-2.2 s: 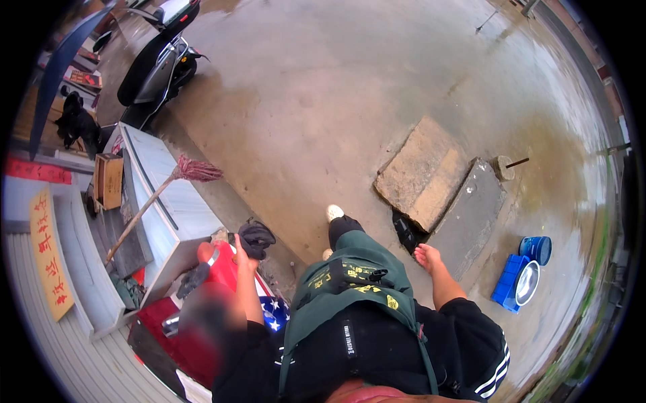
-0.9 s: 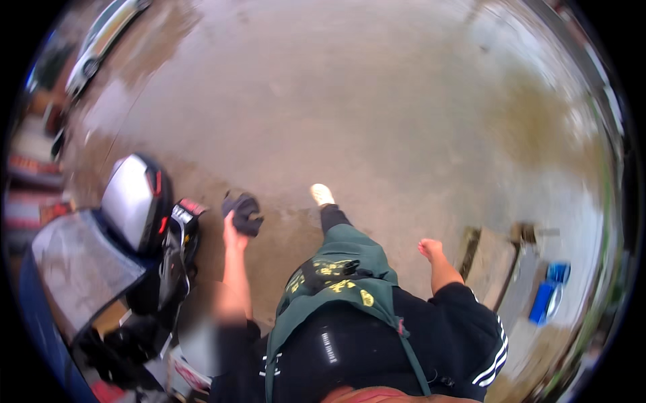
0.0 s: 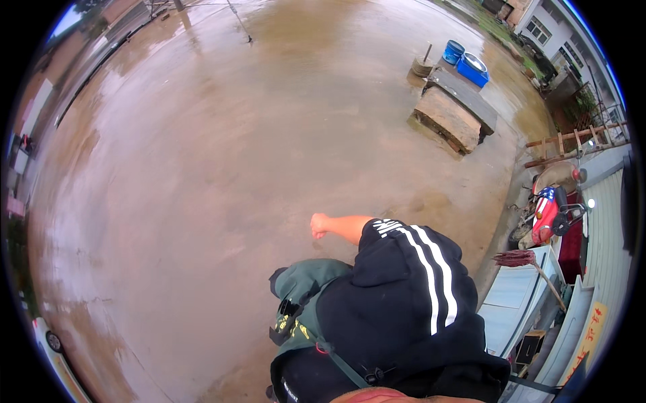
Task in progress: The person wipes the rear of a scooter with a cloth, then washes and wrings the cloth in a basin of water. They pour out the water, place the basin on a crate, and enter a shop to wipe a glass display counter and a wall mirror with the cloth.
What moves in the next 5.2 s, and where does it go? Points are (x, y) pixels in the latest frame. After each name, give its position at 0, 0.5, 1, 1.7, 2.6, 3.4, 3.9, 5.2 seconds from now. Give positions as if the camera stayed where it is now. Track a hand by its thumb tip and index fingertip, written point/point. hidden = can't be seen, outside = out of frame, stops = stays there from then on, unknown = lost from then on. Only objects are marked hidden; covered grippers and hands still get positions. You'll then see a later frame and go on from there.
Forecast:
dark grey cloth: (306, 385) outside outside outside outside outside outside hidden
left hand: (276, 380)/(278, 371) outside outside outside outside outside outside unknown
right hand: (311, 229)/(311, 232) (192, 287)/(192, 286) (186, 374)/(187, 372) outside outside unknown

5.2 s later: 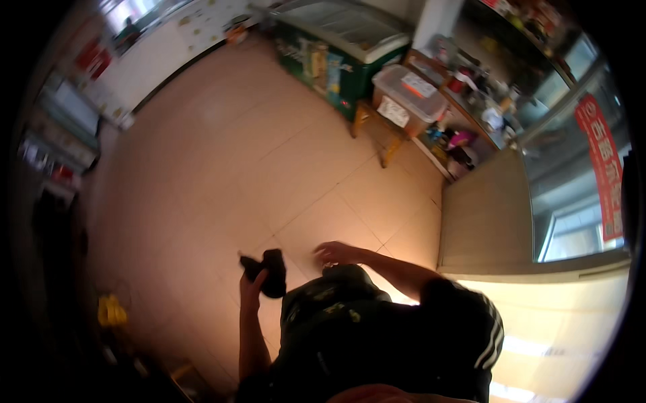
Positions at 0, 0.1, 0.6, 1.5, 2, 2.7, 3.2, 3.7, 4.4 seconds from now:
dark grey cloth: (268, 274) (254, 257) (210, 180) (257, 74) (286, 55) (356, 40) (397, 44) (442, 48) (480, 53)
left hand: (267, 271)/(265, 264) (240, 261)/(244, 256) (199, 181)/(204, 181) (250, 61)/(255, 65) (282, 60)/(286, 57) (338, 37)/(348, 42) (406, 57)/(416, 53) (448, 54)/(454, 53) (480, 47)/(485, 48)
right hand: (323, 261)/(316, 254) (277, 260)/(267, 246) (216, 185)/(221, 169) (269, 91)/(267, 88) (275, 58)/(274, 58) (338, 40)/(341, 36) (414, 73)/(416, 72) (446, 109)/(447, 108) (496, 161)/(496, 161)

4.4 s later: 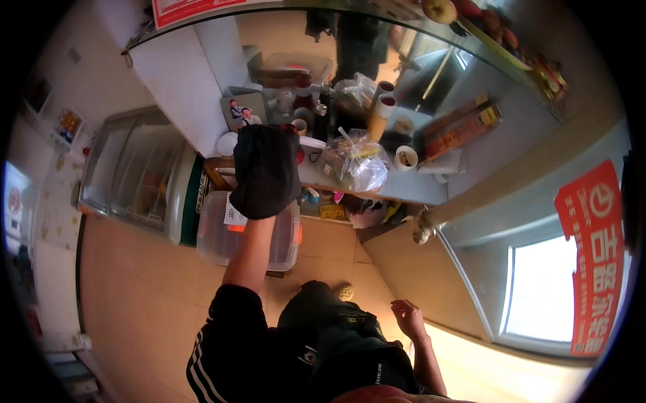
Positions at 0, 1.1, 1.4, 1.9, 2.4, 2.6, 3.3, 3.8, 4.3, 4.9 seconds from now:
dark grey cloth: (266, 171) (367, 16) (222, 30) (336, 43) (259, 60) (346, 48) (263, 84) (267, 83) (349, 73) (356, 65)
left hand: (259, 154)/(269, 141) (363, 25)/(364, 18) (241, 9)/(235, 9) (345, 48)/(347, 37) (289, 53)/(280, 54) (353, 59)/(355, 47) (276, 68)/(270, 73) (272, 76)/(273, 76) (341, 75)/(342, 69) (378, 49)/(375, 44)
right hand: (394, 307)/(393, 304) (424, 248)/(422, 244) (420, 242)/(417, 235) (421, 239)/(418, 232) (424, 243)/(418, 239) (421, 237)/(416, 231) (414, 234)/(410, 229) (405, 234)/(403, 230) (395, 225)/(393, 222) (400, 235)/(399, 230)

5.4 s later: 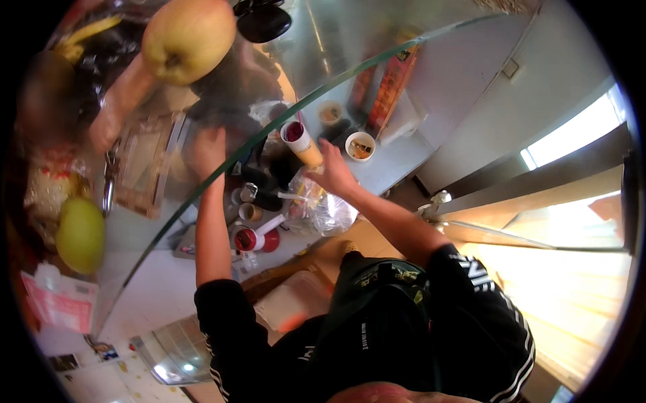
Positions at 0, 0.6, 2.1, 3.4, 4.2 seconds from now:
dark grey cloth: (224, 119) (264, 127) hidden (345, 61) (292, 26)
tan and white incense tube: (302, 144) (322, 146) (308, 155) (324, 157) (322, 159)
left hand: (218, 132)/(214, 133) (290, 132)/(302, 113) (169, 129)/(160, 121) (346, 64)/(355, 57) (261, 101)/(262, 96)
right hand: (307, 176)/(321, 144) (316, 154)/(335, 133) (307, 165)/(321, 139) (322, 169)/(338, 142) (319, 171)/(334, 143)

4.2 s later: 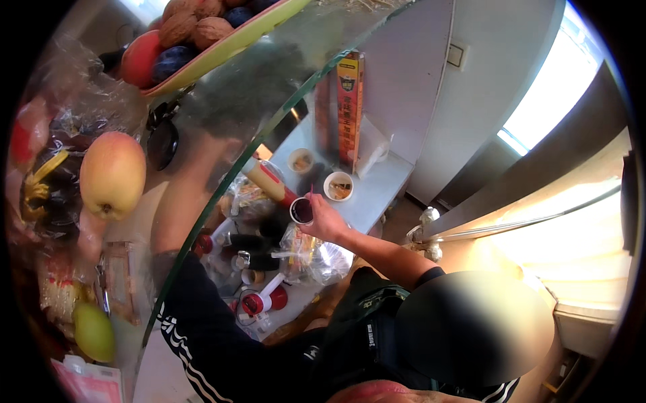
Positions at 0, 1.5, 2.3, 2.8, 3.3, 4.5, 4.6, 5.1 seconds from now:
dark grey cloth: (234, 91) (326, 114) (252, 200) (192, 250) (154, 270) outside outside outside
glass-paned door with red sticker: (520, 196) (520, 196) (520, 196) (520, 196) (520, 196) (526, 268) (530, 277) (536, 338)
tan and white incense tube: (303, 212) (303, 207) (311, 197) (290, 199) (274, 198) (278, 201) stops
long red and yellow incense box: (349, 111) (349, 111) (398, 169) (383, 247) stops
left hand: (227, 173)/(226, 168) (343, 116)/(342, 111) (271, 206)/(276, 203) (194, 249)/(194, 241) (153, 274)/(147, 266) outside outside outside
right hand: (301, 226)/(308, 194) (304, 221)/(311, 192) (307, 211)/(318, 180) (287, 216)/(295, 184) (285, 213)/(288, 180) (413, 299)/(415, 296) (417, 303)/(418, 299) (442, 340)/(444, 334)

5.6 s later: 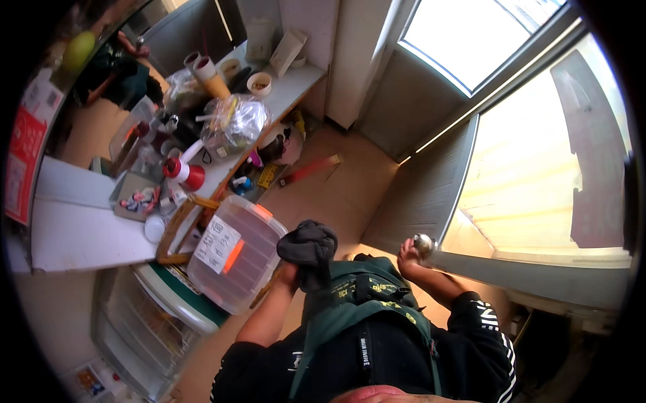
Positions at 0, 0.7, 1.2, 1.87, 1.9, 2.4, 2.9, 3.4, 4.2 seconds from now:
dark grey cloth: (308, 252) (325, 191) (344, 176) (333, 166) (335, 166) (331, 167) (301, 136) (331, 156) (327, 154)
long red and yellow incense box: (310, 170) (310, 170) (310, 170) (318, 168) (318, 168) (317, 168) (330, 151) (320, 116) (262, 132)
left hand: (310, 236)/(320, 234) (323, 180)/(331, 179) (333, 168)/(340, 170) (333, 161)/(336, 159) (333, 160)/(336, 158) (328, 163)/(329, 160) (312, 135)/(309, 130) (329, 151)/(336, 148) (322, 153)/(327, 146)
right hand: (409, 260)/(411, 252) (371, 213)/(370, 210) (337, 176)/(337, 179) (320, 170)/(323, 170) (320, 170)/(323, 169) (321, 167)/(322, 165) (328, 157)/(328, 159) (322, 117)/(318, 116) (281, 105)/(279, 105)

